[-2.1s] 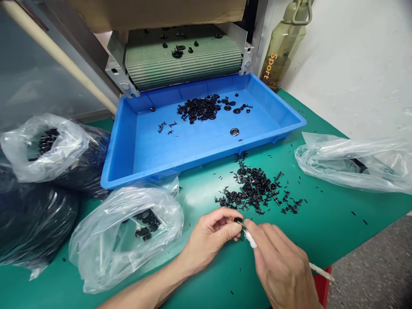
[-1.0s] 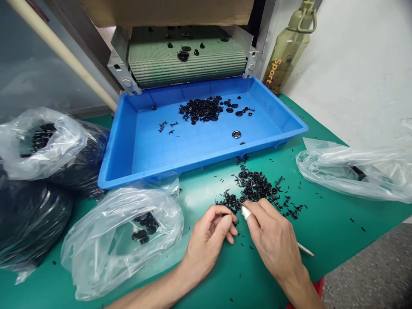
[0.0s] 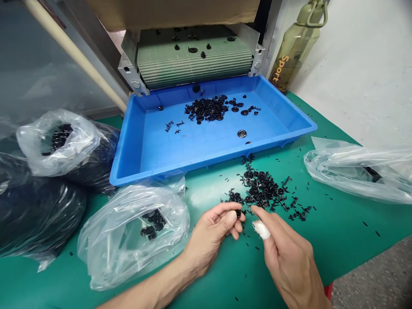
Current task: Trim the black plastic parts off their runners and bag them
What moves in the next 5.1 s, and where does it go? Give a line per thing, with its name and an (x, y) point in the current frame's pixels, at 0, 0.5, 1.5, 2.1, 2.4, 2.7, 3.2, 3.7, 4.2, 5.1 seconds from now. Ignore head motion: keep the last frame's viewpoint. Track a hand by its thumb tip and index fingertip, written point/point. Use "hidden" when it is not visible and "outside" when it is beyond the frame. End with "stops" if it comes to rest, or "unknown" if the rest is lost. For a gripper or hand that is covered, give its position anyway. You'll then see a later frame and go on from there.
white-handled trimming knife: (282, 247) (286, 250) (279, 255) (273, 216) (273, 217) (273, 213) (276, 226) (279, 242) (279, 237) (282, 234)
round black plastic part: (238, 213) (238, 213) (243, 222) hidden hidden hidden hidden hidden hidden hidden
round black plastic part: hidden hidden hidden hidden (237, 196) (237, 197) (232, 210) (233, 213) hidden hidden
round black plastic part: hidden hidden hidden hidden hidden hidden (232, 194) (232, 194) (232, 194) (228, 210)
left hand: (239, 213)/(242, 209) (237, 213)/(238, 207) (243, 220)/(240, 220) (233, 212)/(233, 207) (227, 205)/(233, 206) (227, 205)/(232, 204) (233, 211)/(236, 206) (233, 214)/(236, 208) (228, 208)/(233, 208) (228, 207)/(235, 208)
right hand: (269, 230)/(251, 209) (262, 234)/(247, 221) (258, 231)/(250, 241) (247, 200)/(237, 194) (252, 201)/(241, 199) (250, 200)/(239, 197) (263, 224)/(242, 202) (252, 226)/(238, 217) (259, 214)/(251, 218) (248, 220)/(223, 206)

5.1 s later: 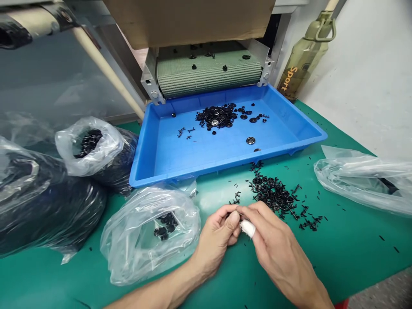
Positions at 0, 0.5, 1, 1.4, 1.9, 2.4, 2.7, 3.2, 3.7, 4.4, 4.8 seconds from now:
white-handled trimming knife: (293, 242) (295, 240) (302, 239) (271, 236) (297, 241) (278, 231) (281, 237) (287, 248) (281, 251) (295, 224) (289, 221)
round black plastic part: (239, 215) (245, 215) (245, 223) (242, 222) (217, 213) hidden hidden hidden hidden hidden hidden
left hand: (239, 212)/(245, 213) (245, 217)/(248, 221) (247, 223)/(249, 229) (246, 226)/(250, 235) (218, 200)/(221, 212) (230, 204)/(235, 213) (238, 211)/(243, 210) (239, 211)/(243, 209) (238, 212)/(234, 211) (233, 202)/(238, 203) (232, 200)/(239, 209)
right hand: (259, 226)/(234, 211) (272, 230)/(253, 221) (274, 232)/(253, 224) (263, 228)/(254, 233) (273, 222)/(260, 213) (251, 214)/(240, 211) (265, 227)/(245, 210) (258, 229)/(247, 214) (250, 227)/(242, 216) (270, 208)/(259, 200) (266, 207)/(256, 205)

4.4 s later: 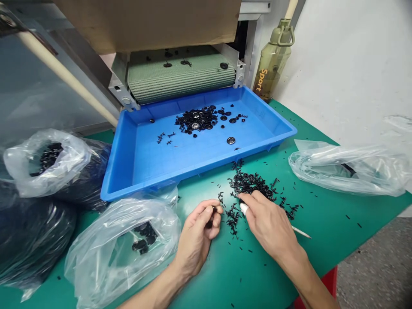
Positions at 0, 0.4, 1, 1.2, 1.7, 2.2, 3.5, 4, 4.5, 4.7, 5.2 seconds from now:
white-handled trimming knife: (274, 217) (269, 214) (265, 226) (263, 230) (269, 230) (262, 240) (266, 238) (270, 240) (271, 238) (273, 239) (269, 241)
left hand: (213, 204)/(219, 204) (212, 202)/(220, 210) (225, 214)/(229, 211) (222, 212)/(226, 209) (223, 214)/(227, 209) (226, 216)/(229, 212) (220, 211)/(222, 208) (222, 214)/(222, 204) (228, 219)/(224, 213) (226, 218)/(222, 214) (220, 210)/(220, 214)
right hand: (251, 204)/(241, 198) (248, 205)/(239, 204) (242, 220)/(230, 218) (248, 222)/(230, 214) (247, 224)/(231, 213) (242, 225)/(234, 231) (247, 230)/(230, 217) (248, 229)/(233, 216) (247, 224)/(233, 215) (252, 227)/(235, 214) (250, 232)/(230, 218)

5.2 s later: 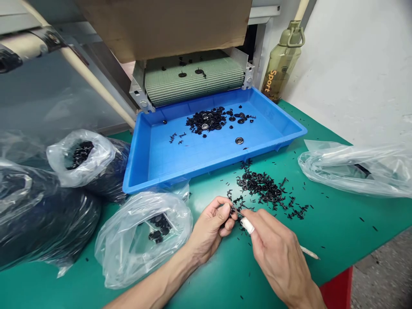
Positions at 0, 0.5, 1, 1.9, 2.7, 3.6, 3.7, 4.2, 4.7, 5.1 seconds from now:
white-handled trimming knife: (277, 235) (276, 232) (275, 229) (282, 235) (295, 230) (329, 249) (327, 251) (324, 251) (327, 246) (332, 241)
handful of black plastic parts: hidden hidden hidden hidden (234, 212) (233, 238) (228, 256) (152, 230) (152, 225) (157, 233)
left hand: (230, 204)/(230, 209) (232, 206)/(232, 212) (230, 204)/(237, 209) (235, 210)/(241, 211) (235, 207)/(237, 201) (245, 221)/(239, 224) (239, 232)/(237, 242) (166, 228)/(174, 227) (150, 231)/(154, 219) (269, 211)/(279, 204)
right hand: (259, 226)/(240, 213) (250, 215)/(232, 211) (261, 220)/(241, 208) (253, 224)/(242, 219) (271, 212)/(259, 204) (294, 229)/(279, 214) (292, 232)/(278, 216) (290, 234)/(276, 221) (298, 225)/(282, 216) (303, 217)/(291, 207)

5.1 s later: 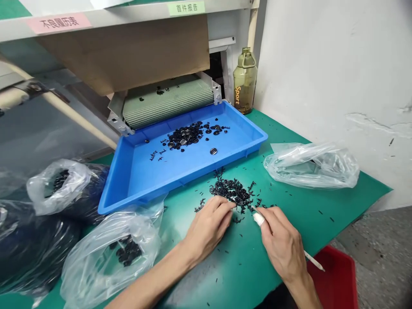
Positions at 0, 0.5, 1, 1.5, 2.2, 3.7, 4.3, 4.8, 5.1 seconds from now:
white-handled trimming knife: (288, 239) (289, 238) (285, 239) (261, 252) (252, 256) hidden (226, 230) (231, 230) (235, 218)
round black plastic part: hidden hidden (230, 209) (220, 225) (218, 229) hidden hidden hidden hidden
left hand: (229, 217)/(239, 209) (232, 202)/(235, 204) (231, 215)/(233, 208) (221, 229)/(221, 221) (221, 231)/(217, 229) (200, 212)/(204, 208) (192, 209)/(201, 205) (199, 213)/(205, 209) (199, 211)/(205, 210)
right hand: (264, 218)/(255, 210) (266, 219)/(256, 209) (265, 222)/(254, 210) (240, 241)/(230, 231) (234, 239)/(225, 236) (212, 215)/(201, 213) (213, 218)/(204, 208) (211, 218)/(206, 219) (223, 206)/(221, 214)

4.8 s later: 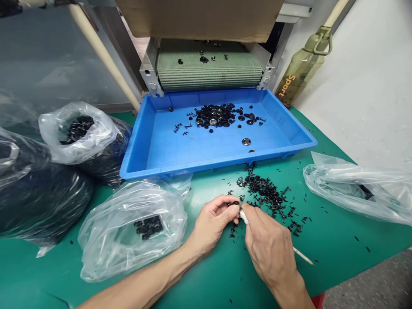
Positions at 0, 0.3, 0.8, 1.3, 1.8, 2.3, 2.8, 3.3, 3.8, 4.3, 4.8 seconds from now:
white-handled trimming knife: (276, 235) (276, 222) (277, 206) (276, 217) (275, 232) (276, 234) (267, 233) (289, 209) (285, 220) (279, 234) (277, 236)
round black plastic part: hidden hidden (243, 186) (239, 201) (236, 201) (236, 200) (239, 205) hidden hidden hidden hidden
left hand: (240, 206)/(240, 203) (238, 204)/(239, 203) (232, 200)/(238, 199) (235, 200)/(238, 199) (235, 202)/(237, 197) (236, 203)/(237, 199) (238, 204)/(237, 204) (233, 200)/(233, 198) (240, 203)/(243, 202) (237, 204)/(239, 197) (236, 203)/(237, 198)
right hand: (251, 215)/(240, 214) (260, 205)/(254, 211) (253, 189)/(247, 186) (250, 204)/(241, 203) (253, 216)/(241, 210) (251, 214)/(243, 205) (252, 219)/(243, 225) (268, 190)/(258, 182) (258, 209)/(248, 209) (258, 220)/(244, 203) (256, 220)/(244, 206)

